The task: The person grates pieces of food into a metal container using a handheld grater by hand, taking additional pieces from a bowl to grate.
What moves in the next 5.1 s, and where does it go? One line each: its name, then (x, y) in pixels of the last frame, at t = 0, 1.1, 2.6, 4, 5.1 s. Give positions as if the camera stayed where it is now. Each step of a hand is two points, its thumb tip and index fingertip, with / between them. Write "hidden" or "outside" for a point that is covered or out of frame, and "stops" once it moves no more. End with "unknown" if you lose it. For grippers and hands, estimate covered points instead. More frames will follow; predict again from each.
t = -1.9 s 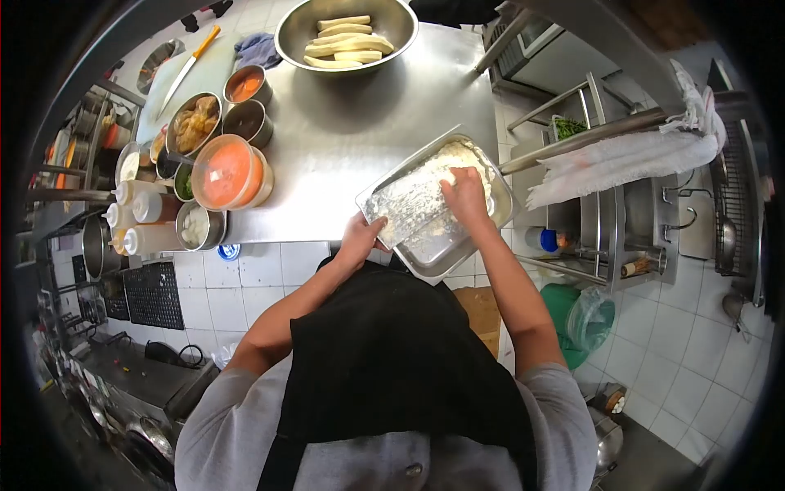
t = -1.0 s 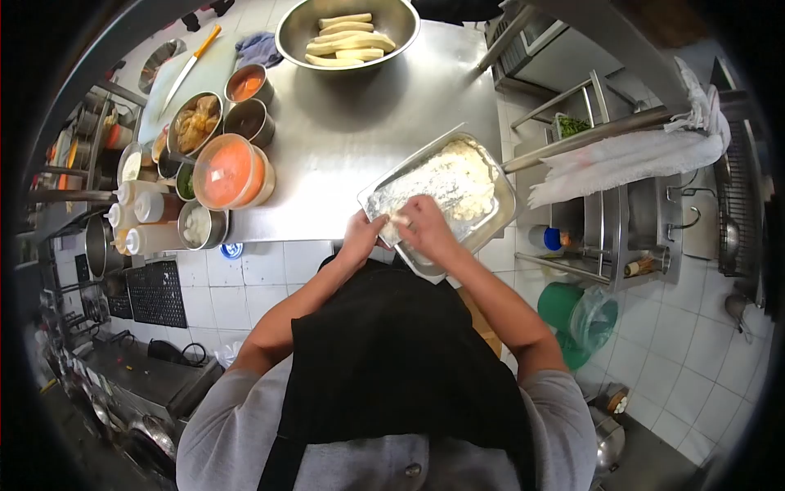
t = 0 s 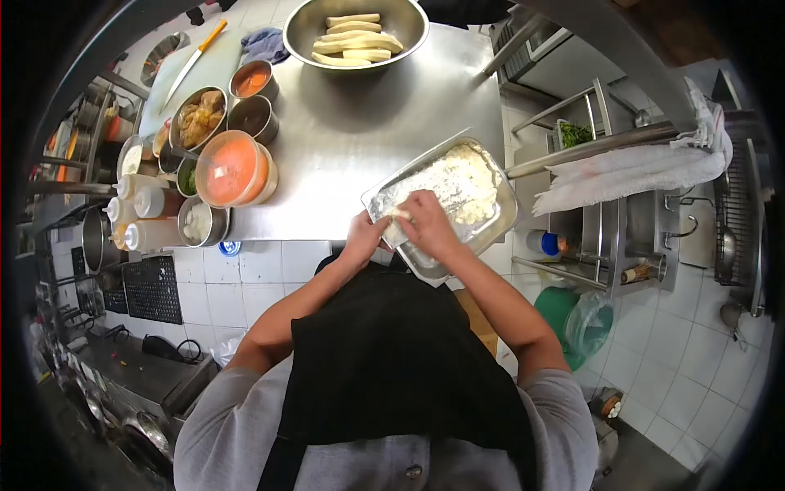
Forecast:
short peeled banana piece: (399, 215) (437, 195) (429, 194) (434, 180) (410, 197)
right hand: (404, 215)/(407, 203) (433, 199)/(439, 184) (425, 195)/(433, 184) (432, 181)/(437, 174) (410, 199)/(415, 192)

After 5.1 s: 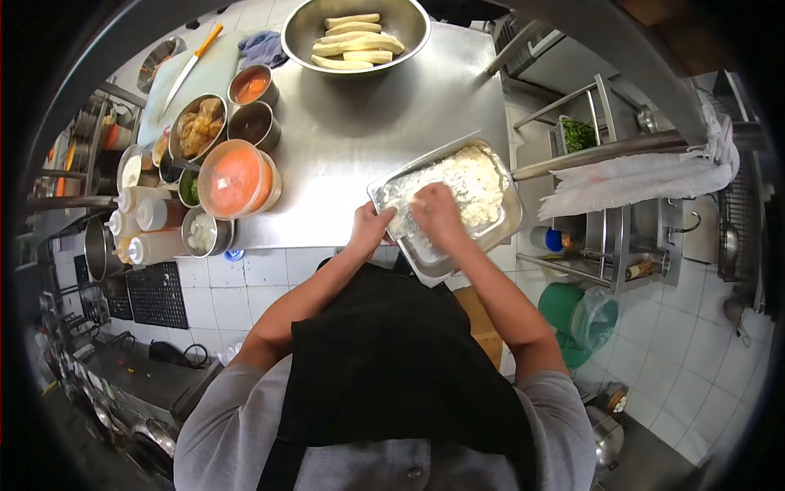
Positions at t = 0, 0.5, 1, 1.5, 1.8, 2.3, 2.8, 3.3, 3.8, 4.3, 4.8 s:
short peeled banana piece: (416, 203) (468, 187) (444, 187) (463, 187) (458, 183) (419, 206) (462, 181) (411, 209) (449, 186) (450, 179) (440, 197)
right hand: (416, 204)/(420, 197) (460, 188)/(464, 173) (440, 193)/(444, 182) (461, 182)/(462, 176) (451, 182)/(461, 175) (415, 208)/(421, 194) (456, 181)/(465, 172) (410, 214)/(415, 198) (443, 189)/(451, 178) (447, 182)/(454, 171) (438, 198)/(445, 186)

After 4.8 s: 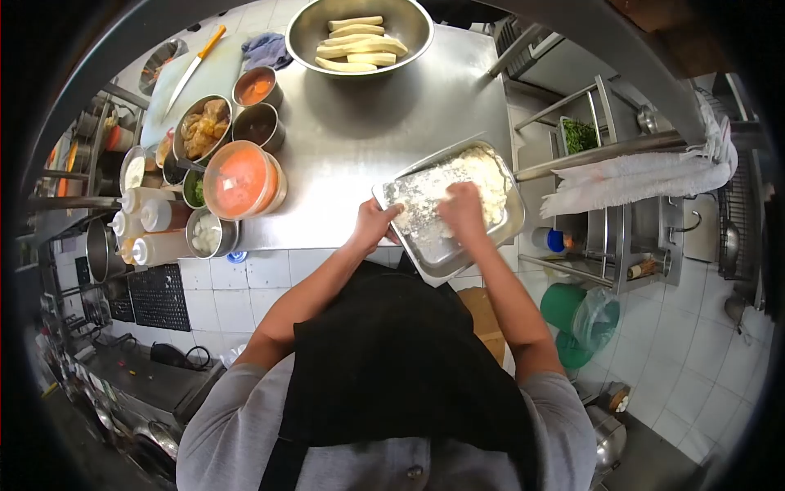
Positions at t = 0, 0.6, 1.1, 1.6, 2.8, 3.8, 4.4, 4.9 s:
short peeled banana piece: (444, 198) (411, 201) (456, 177) (457, 178) (469, 216) (459, 203) (448, 204) (420, 209)
left hand: (401, 204)/(402, 203) (402, 204)/(403, 205) (401, 205)/(401, 204) (402, 203)/(401, 201) (396, 198)/(388, 194) (385, 190)/(378, 203) (398, 206)/(400, 203) (398, 206)/(400, 203)
right hand: (441, 199)/(449, 187) (410, 205)/(415, 189) (453, 177)/(460, 170) (449, 179)/(456, 169) (467, 226)/(472, 212) (453, 206)/(461, 195) (442, 206)/(449, 195) (417, 215)/(424, 200)

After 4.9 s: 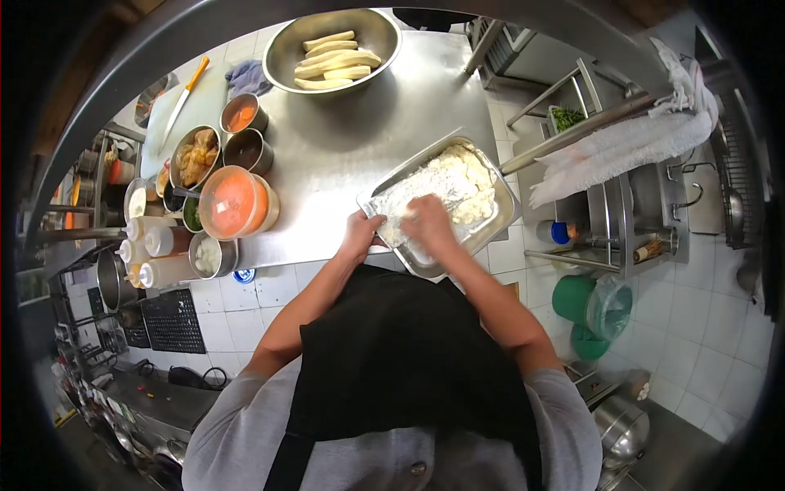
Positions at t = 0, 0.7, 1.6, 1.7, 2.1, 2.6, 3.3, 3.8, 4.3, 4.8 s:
short peeled banana piece: (407, 214) (427, 197) (421, 200) (454, 181) (449, 180) (400, 215) (414, 199) (456, 180) (446, 188) (424, 205)
right hand: (405, 219)/(410, 204) (422, 198)/(430, 187) (419, 205)/(424, 192) (448, 182)/(457, 172) (445, 180)/(454, 170) (405, 216)/(411, 205) (414, 199)/(419, 191) (461, 183)/(457, 170) (442, 189)/(447, 180) (421, 203)/(429, 195)

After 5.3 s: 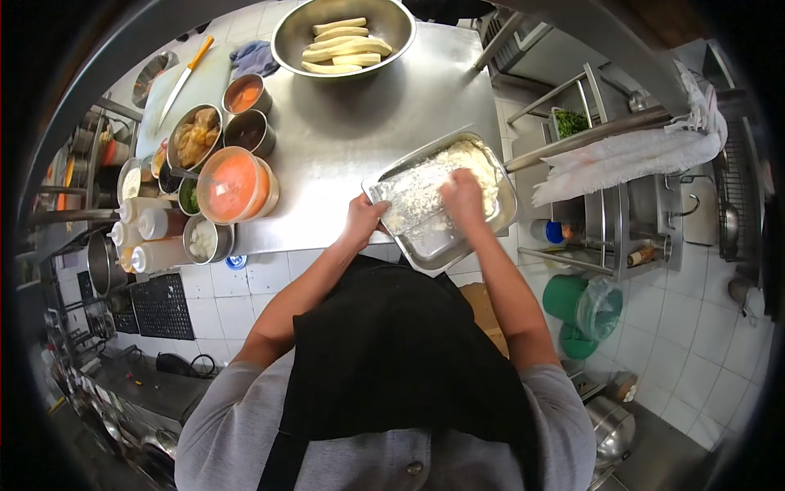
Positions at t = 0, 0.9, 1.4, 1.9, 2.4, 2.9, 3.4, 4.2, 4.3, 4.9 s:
short peeled banana piece: (446, 182) (417, 190) (438, 181) (456, 167) (409, 185) hidden hidden hidden hidden hidden
right hand: (444, 184)/(451, 176) (420, 192)/(424, 183) (439, 182)/(443, 172) (453, 167)/(457, 159) (412, 186)/(411, 178) (443, 167)/(445, 159) (450, 175)/(452, 171) (438, 187)/(440, 184) (418, 199)/(418, 195) (469, 172)/(472, 172)

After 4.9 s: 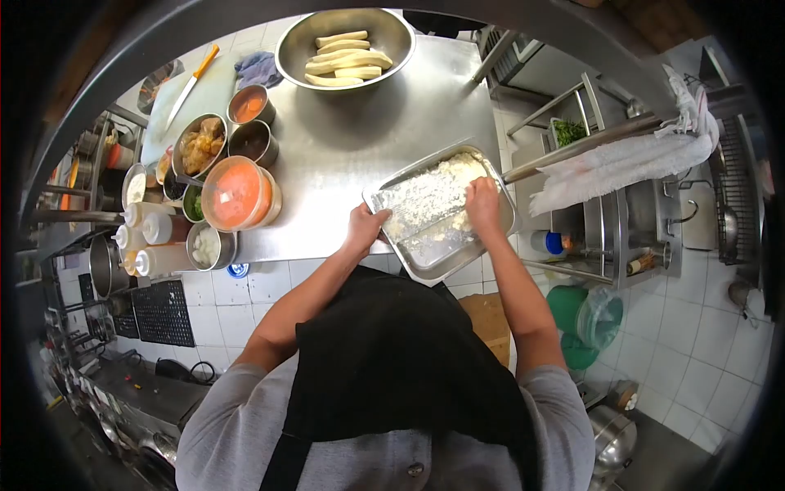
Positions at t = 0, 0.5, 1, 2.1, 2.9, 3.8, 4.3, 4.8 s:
large round steel bowl: (345, 49) (345, 49) (345, 49) (345, 49) (338, 87) (334, 104) stops
long peeled banana: (358, 60) (358, 60) (358, 60) (358, 60) hidden (349, 104) (444, 155) (455, 222)
left hand: (389, 208)/(387, 204) (389, 208)/(388, 203) (387, 206)/(384, 212) (380, 193)/(364, 183) (339, 116)/(333, 107) (366, 200)/(353, 190) (387, 181)/(373, 182) (381, 186)/(366, 192)
right hand: (468, 183)/(470, 184) (422, 203)/(424, 202) (528, 215)/(532, 212) (480, 296)/(481, 294) (493, 240)/(492, 231) (360, 94)/(363, 83) (456, 165)/(452, 148) (456, 229)/(465, 211)

